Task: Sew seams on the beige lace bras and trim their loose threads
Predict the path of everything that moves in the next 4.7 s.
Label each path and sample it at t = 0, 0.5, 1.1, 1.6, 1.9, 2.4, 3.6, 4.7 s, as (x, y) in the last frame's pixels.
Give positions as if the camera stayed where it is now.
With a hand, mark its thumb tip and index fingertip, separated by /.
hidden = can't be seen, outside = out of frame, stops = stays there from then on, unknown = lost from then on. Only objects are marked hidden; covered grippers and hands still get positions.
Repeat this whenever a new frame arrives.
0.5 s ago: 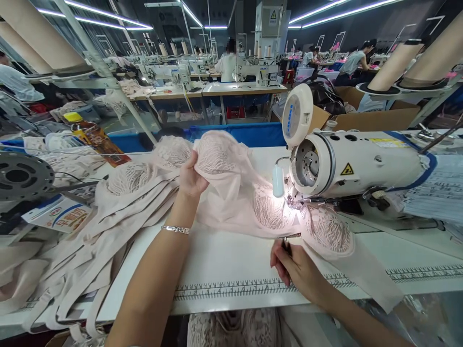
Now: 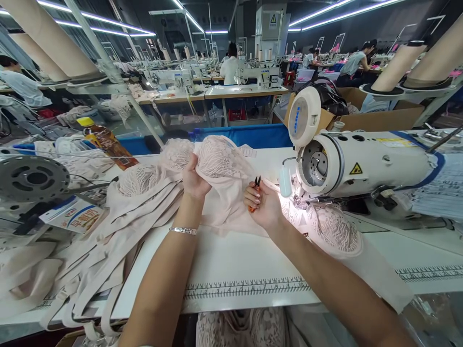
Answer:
beige lace bra: (223, 175) (191, 168) (263, 326) outside outside outside outside outside
small thread snips: (255, 193) (279, 219) (313, 321) outside outside outside (373, 328) hidden
left hand: (191, 151)/(210, 144) (97, 159)/(158, 139) (263, 331)/(285, 326) outside outside (283, 331)/(257, 344) (280, 316)/(255, 332) outside
right hand: (255, 178)/(256, 186) (269, 204)/(265, 224) (310, 324)/(300, 328) outside outside outside (354, 326)/outside outside

